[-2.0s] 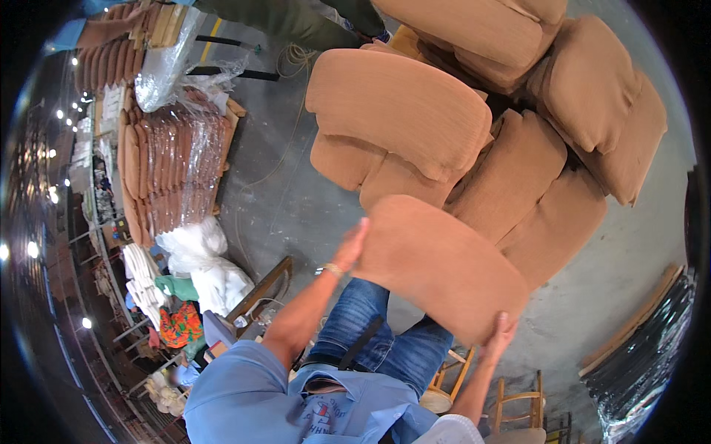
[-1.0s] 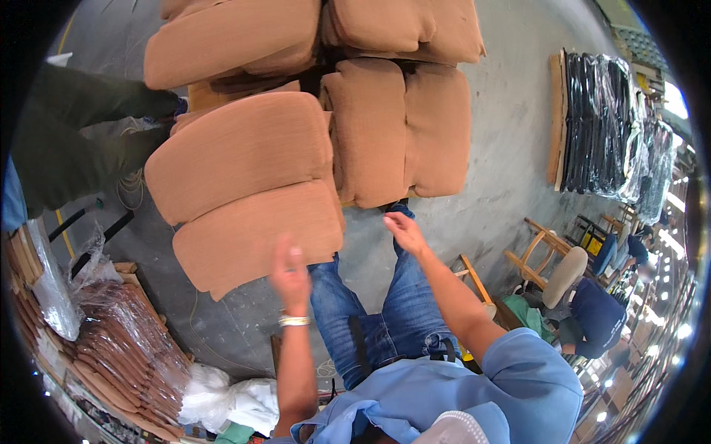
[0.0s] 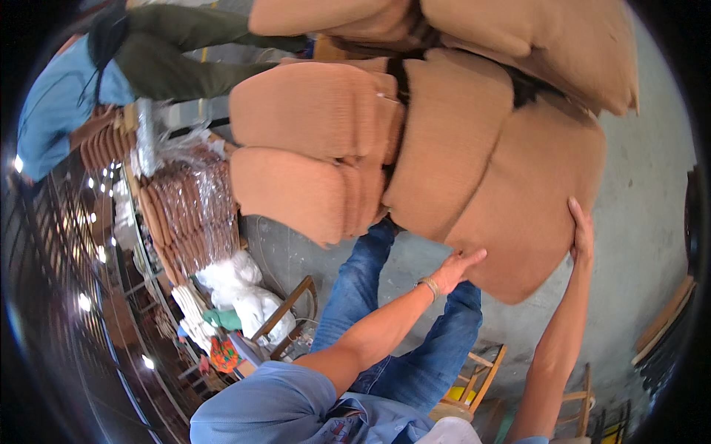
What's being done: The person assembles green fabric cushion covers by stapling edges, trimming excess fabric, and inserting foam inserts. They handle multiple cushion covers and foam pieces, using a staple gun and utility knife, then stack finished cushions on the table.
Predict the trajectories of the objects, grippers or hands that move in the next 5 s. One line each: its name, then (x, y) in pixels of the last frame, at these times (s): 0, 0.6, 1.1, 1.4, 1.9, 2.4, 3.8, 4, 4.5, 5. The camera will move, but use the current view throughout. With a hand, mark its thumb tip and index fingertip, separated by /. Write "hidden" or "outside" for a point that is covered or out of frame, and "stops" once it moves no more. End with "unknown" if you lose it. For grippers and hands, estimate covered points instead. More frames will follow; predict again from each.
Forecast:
brown fabric cushion: (530, 200) (270, 194) (233, 152) stops
brown fabric cushion: (447, 144) (447, 144) (447, 144) (447, 144) (448, 141) (371, 178) (296, 152) stops
brown fabric cushion: hidden hidden (532, 222) (532, 222) (532, 222) (532, 222) (532, 222) (532, 222) (482, 202) (475, 274)
left hand: (482, 255)/(473, 252) (299, 285)/(303, 261) (244, 222)/(263, 215) (349, 277)/(361, 271) (437, 176)/(428, 167) (341, 274)/(328, 224) (335, 275)/(345, 278) (417, 248)/(414, 234) (416, 153)/(420, 161) (324, 285)/(313, 205)
right hand: (572, 201)/(571, 192) (369, 229)/(408, 196) (271, 148)/(292, 132) (436, 186)/(447, 179) (484, 172)/(488, 177) (431, 277)/(467, 249) (388, 245)/(405, 232) (497, 291)/(502, 290) (550, 235)/(548, 231) (576, 377)/(577, 346)

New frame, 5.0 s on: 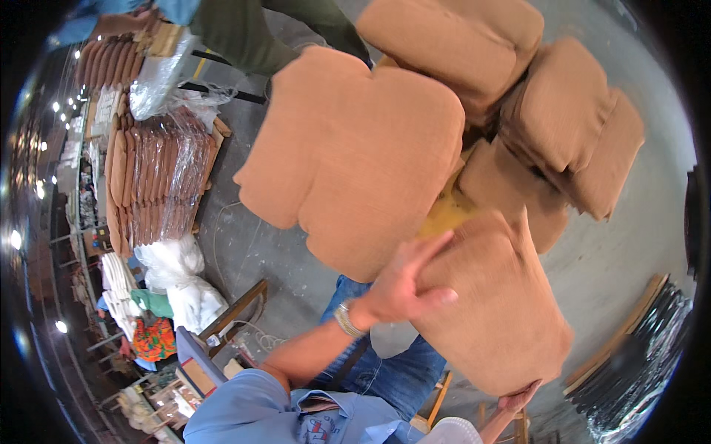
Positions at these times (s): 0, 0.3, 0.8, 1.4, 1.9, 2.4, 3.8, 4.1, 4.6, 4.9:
brown fabric cushion: (494, 302) (376, 119) (369, 111) (361, 107) (361, 107) (361, 107) hidden hidden hidden hidden
brown fabric cushion: (513, 191) (513, 191) (513, 191) (514, 200) (506, 282) (332, 288) hidden hidden hidden hidden
left hand: (451, 296)/(445, 234) (246, 64)/(249, 55) (262, 94)/(244, 84) (475, 167)/(456, 164) (488, 245)/(478, 237) (240, 242)/(254, 237) (342, 433)/(359, 431) (374, 441)/(390, 436) outside (354, 435)/(363, 430)
right hand: (541, 379)/(536, 362) (506, 214)/(518, 191) (446, 195)/(466, 179) (559, 234)/(560, 234) (545, 334)/(537, 328) (438, 357)/(463, 332) (313, 377)/(315, 373) outside unknown

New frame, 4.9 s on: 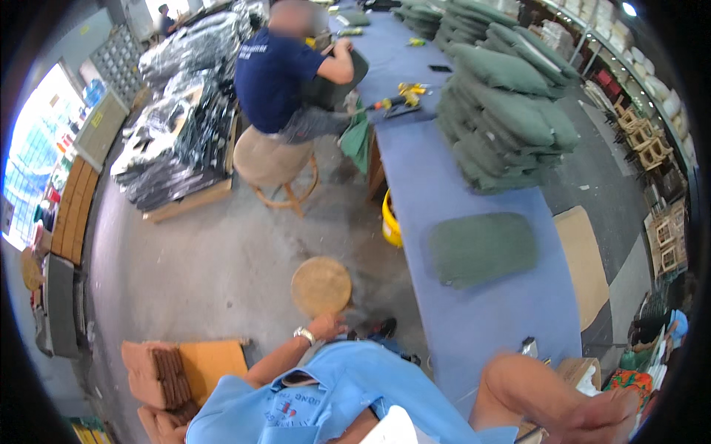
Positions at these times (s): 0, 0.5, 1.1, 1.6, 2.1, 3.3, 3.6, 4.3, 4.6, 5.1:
green cushion cover with foam insert: (483, 249) (483, 249) (481, 262) (465, 271) (448, 281) (476, 274) (480, 272) (460, 268) (466, 278) (497, 212)
left hand: (346, 329)/(344, 322) (425, 252)/(422, 241) (452, 242)/(442, 231) (438, 213)/(453, 227) (432, 191)/(431, 206) (441, 258)/(448, 236) (463, 267)/(470, 245) (502, 297)/(519, 274) (415, 263)/(425, 234) (513, 200)/(513, 160)
right hand: outside (548, 310)/(556, 291) (471, 287)/(473, 296) (467, 314)/(478, 303) (472, 341)/(461, 345) (546, 279)/(526, 279) (536, 276)/(524, 273) (530, 289)/(521, 287) (533, 301)/(524, 299) (556, 234)/(544, 234)

